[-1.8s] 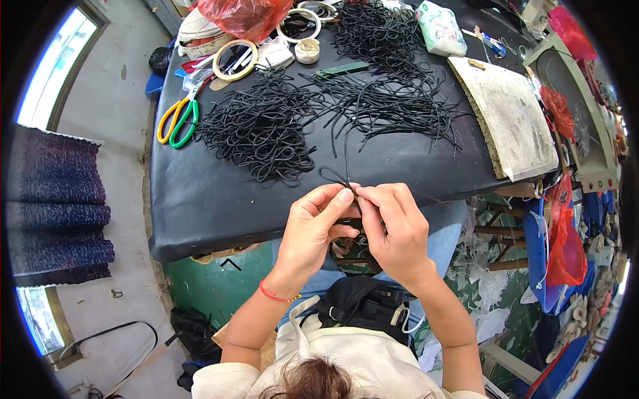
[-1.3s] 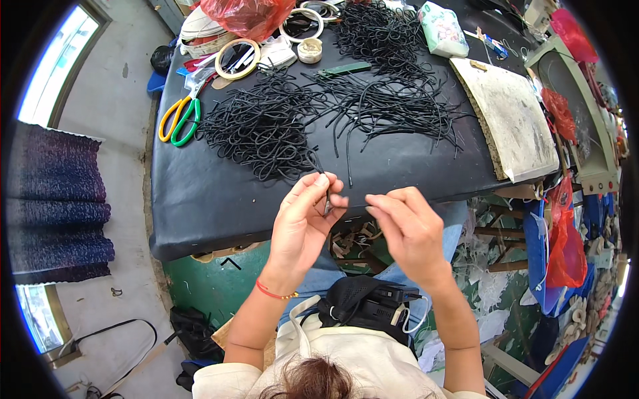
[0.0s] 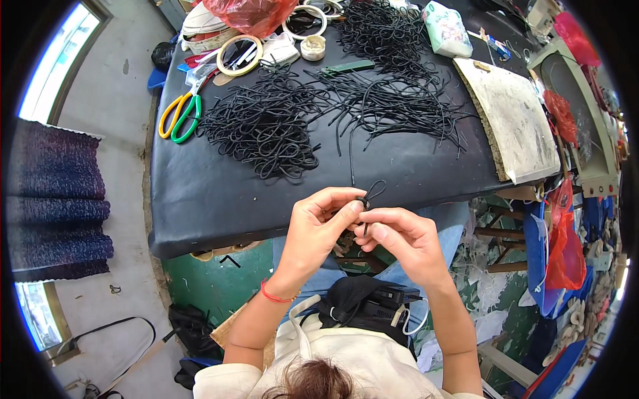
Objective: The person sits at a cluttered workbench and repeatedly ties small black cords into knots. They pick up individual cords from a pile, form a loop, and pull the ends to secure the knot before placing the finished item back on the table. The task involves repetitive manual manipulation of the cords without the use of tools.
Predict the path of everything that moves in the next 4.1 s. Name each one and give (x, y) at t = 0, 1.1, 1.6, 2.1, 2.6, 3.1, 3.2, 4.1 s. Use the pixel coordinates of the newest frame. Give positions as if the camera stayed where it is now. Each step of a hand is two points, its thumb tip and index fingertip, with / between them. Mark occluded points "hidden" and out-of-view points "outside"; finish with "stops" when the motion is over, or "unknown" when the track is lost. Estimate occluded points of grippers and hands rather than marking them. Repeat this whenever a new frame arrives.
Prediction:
short black cord: (365, 201) (384, 227) (372, 231) (377, 232) (381, 233) (385, 226) (388, 225) (380, 213)
left hand: (358, 205)/(364, 195) (376, 250)/(377, 237) (371, 235)/(365, 229) (383, 241)/(381, 240) (377, 243)/(377, 232) (381, 234)/(388, 234) (383, 240)/(391, 233) (378, 220)/(380, 224)
right hand: (372, 227)/(365, 220) (381, 197)/(386, 206) (381, 214)/(384, 231) (387, 210)/(388, 229) (386, 212)/(385, 226) (396, 203)/(394, 214) (398, 198)/(396, 211) (389, 223)/(383, 217)

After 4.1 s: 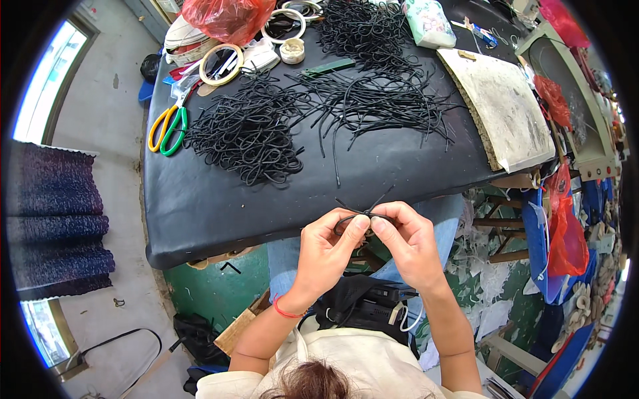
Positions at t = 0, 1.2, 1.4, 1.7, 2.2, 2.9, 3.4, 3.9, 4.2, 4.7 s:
left hand: (365, 219)/(368, 223) (361, 217)/(372, 220) (351, 201)/(356, 200) (368, 218)/(369, 218) (365, 215)/(365, 215) (361, 218)/(360, 224) (372, 224)/(369, 214) (343, 196)/(367, 201) (355, 214)/(359, 205) (255, 121)/(238, 105)
right hand: (377, 222)/(371, 216) (390, 183)/(374, 198) (400, 196)/(379, 207) (382, 204)/(384, 219) (381, 211)/(376, 209) (395, 200)/(372, 209) (384, 199)/(390, 220) (400, 189)/(382, 213) (384, 193)/(370, 210) (378, 120)/(381, 120)

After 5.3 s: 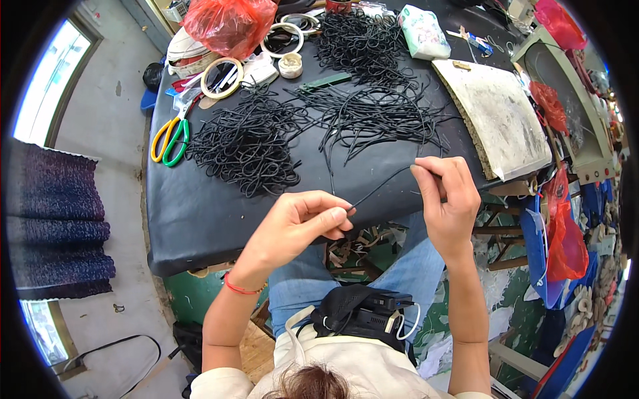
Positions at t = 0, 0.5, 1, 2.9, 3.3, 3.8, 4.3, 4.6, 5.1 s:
short black cord: (371, 193) (339, 186) (346, 206) (360, 231) (362, 234) (363, 238) (373, 211) (352, 202) (366, 227)
left hand: (343, 209)/(350, 210) (342, 198)/(350, 189) (340, 206)/(351, 206) (355, 237)/(351, 216) (354, 240)/(356, 231) (360, 246)/(363, 244) (365, 241)/(358, 211) (356, 207)/(365, 201) (363, 228)/(369, 236)
right hand: (419, 171)/(425, 163) (361, 203)/(359, 194) (364, 210)/(366, 201) (360, 213)/(361, 214) (384, 196)/(377, 211) (368, 216)/(375, 237) (385, 187)/(384, 211) (382, 193)/(380, 190) (372, 194)/(364, 217)

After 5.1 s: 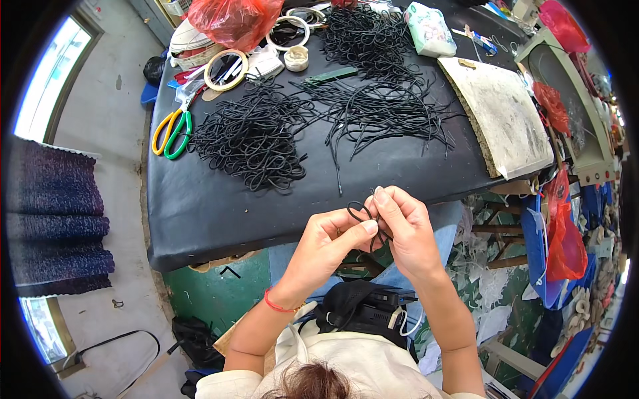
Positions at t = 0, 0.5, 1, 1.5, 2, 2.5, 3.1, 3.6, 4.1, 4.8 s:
short black cord: (374, 221) (359, 204) (370, 221) (368, 217) (367, 219) hidden hidden hidden hidden hidden
short black cord: hidden hidden hidden hidden hidden (378, 135) (357, 195) (339, 189) (350, 205) (355, 210)
left hand: (371, 222)/(377, 231) (354, 209)/(359, 201) (372, 225)/(369, 223) (354, 215)/(364, 212) (363, 226)/(364, 212) (266, 129)/(248, 113) (339, 215)/(344, 209) (335, 199)/(343, 192) (341, 210)/(349, 208) (348, 215)/(355, 203)
right hand: (381, 189)/(372, 212) (404, 189)/(384, 189) (375, 211)/(381, 217) (396, 203)/(374, 211) (377, 217)/(370, 214) (384, 137)/(386, 132) (391, 177)/(391, 167) (355, 205)/(351, 194) (371, 215)/(365, 200) (370, 215)/(368, 207)

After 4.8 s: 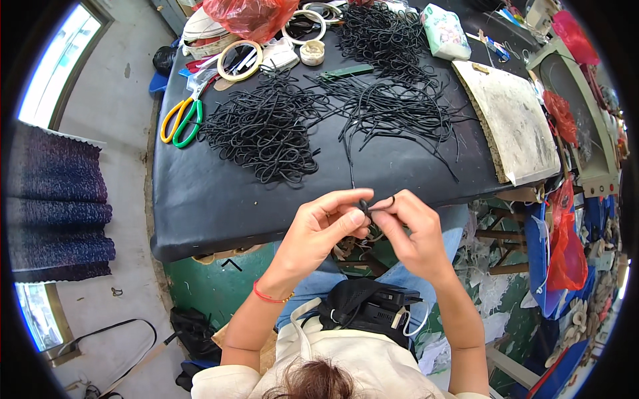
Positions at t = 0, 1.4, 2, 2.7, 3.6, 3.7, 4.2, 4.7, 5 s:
short black cord: (365, 207) (379, 229) (374, 228) (375, 198) (366, 201) (361, 197) (376, 207) stops
left hand: (358, 212)/(366, 201) (371, 239)/(370, 229) (373, 238)/(377, 236) (369, 205)/(375, 193) (364, 208)/(370, 208) (358, 197)/(362, 195) (372, 216)/(371, 211) (367, 207)/(370, 209) (365, 208)/(369, 210)
right hand: (381, 214)/(379, 205) (390, 194)/(383, 205) (381, 208)/(381, 223) (393, 189)/(389, 200) (391, 189)/(389, 179) (388, 204)/(389, 186) (388, 216)/(381, 209) (392, 213)/(379, 206) (393, 201)/(381, 204)

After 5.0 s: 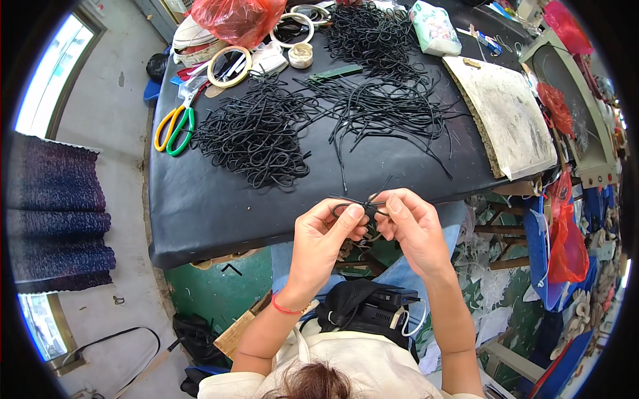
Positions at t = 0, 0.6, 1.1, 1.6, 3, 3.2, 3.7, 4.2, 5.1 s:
short black cord: (427, 150) (427, 150) (427, 150) (427, 150) (391, 150) (388, 169) (354, 173) (346, 159) (358, 197)
left hand: (357, 209)/(362, 210) (366, 223)/(369, 221) (360, 210)/(365, 202) (368, 213)/(378, 214) (373, 155)/(385, 134) (368, 185)/(376, 173) (353, 186)/(363, 186) (332, 179)/(341, 177) (355, 206)/(360, 206)
right hand: (386, 201)/(374, 205) (384, 202)/(385, 221) (385, 206)/(372, 208) (388, 199)/(382, 190) (402, 154)/(406, 143) (429, 164)/(436, 155) (381, 189)/(377, 177) (383, 202)/(381, 191) (375, 209)/(374, 196)

